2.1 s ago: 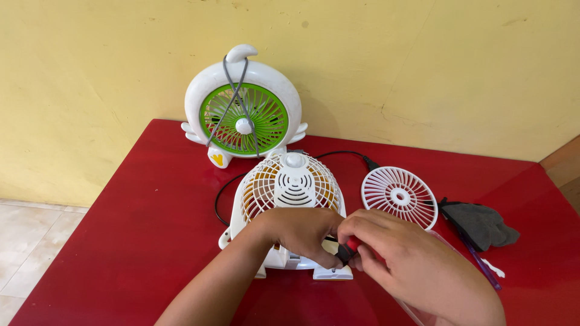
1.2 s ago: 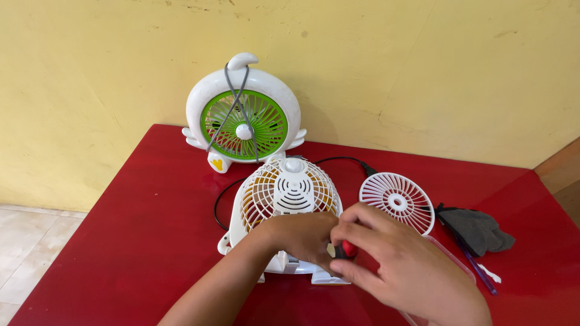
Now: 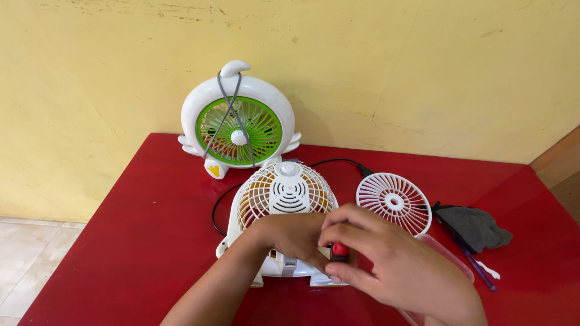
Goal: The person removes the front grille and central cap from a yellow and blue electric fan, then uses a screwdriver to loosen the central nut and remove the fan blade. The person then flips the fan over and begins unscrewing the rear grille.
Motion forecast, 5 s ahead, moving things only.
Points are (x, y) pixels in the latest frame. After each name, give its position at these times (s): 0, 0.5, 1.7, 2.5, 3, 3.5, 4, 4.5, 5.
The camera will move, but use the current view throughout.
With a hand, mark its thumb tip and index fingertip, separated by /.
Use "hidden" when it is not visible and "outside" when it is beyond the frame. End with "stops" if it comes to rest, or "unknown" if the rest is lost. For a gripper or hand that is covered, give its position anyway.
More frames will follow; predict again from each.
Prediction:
left hand: (335, 283)/(343, 261) (334, 280)/(354, 252) (335, 278)/(348, 256) (339, 280)/(338, 256) (338, 277)/(335, 255) (337, 281)/(338, 256) (340, 284)/(355, 252) (341, 284)/(356, 255) (335, 280)/(339, 258)
right hand: (332, 270)/(329, 249) (348, 262)/(336, 250) (349, 266)/(335, 252) (342, 258)/(339, 237) (341, 263)/(342, 243) (333, 268)/(333, 246) (332, 260)/(331, 232) (339, 255)/(329, 230) (345, 263)/(334, 247)

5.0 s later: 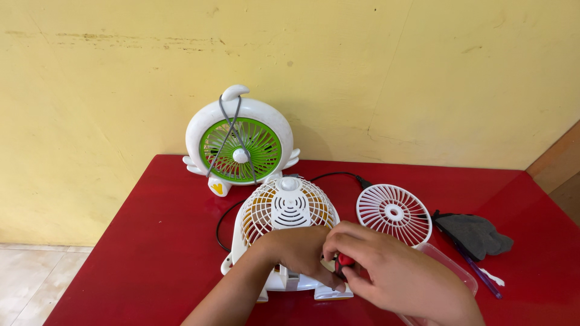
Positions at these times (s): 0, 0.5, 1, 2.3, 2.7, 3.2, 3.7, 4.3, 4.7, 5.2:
left hand: (336, 292)/(340, 271) (339, 295)/(342, 270) (338, 293)/(344, 268) (341, 298)/(341, 268) (340, 293)/(344, 274) (344, 301)/(353, 259) (336, 298)/(342, 270) (337, 299)/(344, 270) (336, 295)/(349, 273) (336, 301)/(337, 274)
right hand: (344, 273)/(332, 258) (346, 270)/(331, 250) (342, 265)/(327, 246) (351, 267)/(327, 254) (350, 262)/(328, 251) (330, 272)/(329, 232) (347, 266)/(325, 250) (339, 269)/(327, 248) (329, 287)/(319, 255) (343, 282)/(325, 263)

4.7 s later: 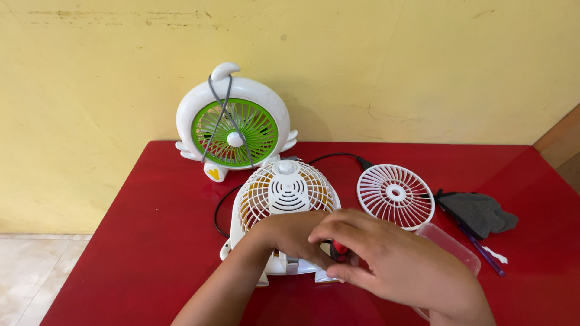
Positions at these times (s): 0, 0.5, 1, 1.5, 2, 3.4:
red and black screwdriver: (339, 251) (338, 255) (339, 251) (337, 244) (339, 242) (341, 239)
left hand: (337, 279)/(350, 257) (337, 285)/(338, 258) (337, 283)/(346, 255) (340, 283)/(342, 257) (343, 278)/(345, 247) (345, 280)/(350, 249)
right hand: (330, 274)/(318, 241) (344, 267)/(325, 249) (344, 259)/(323, 241) (332, 254)/(327, 234) (332, 256)/(329, 228) (334, 251)/(330, 230)

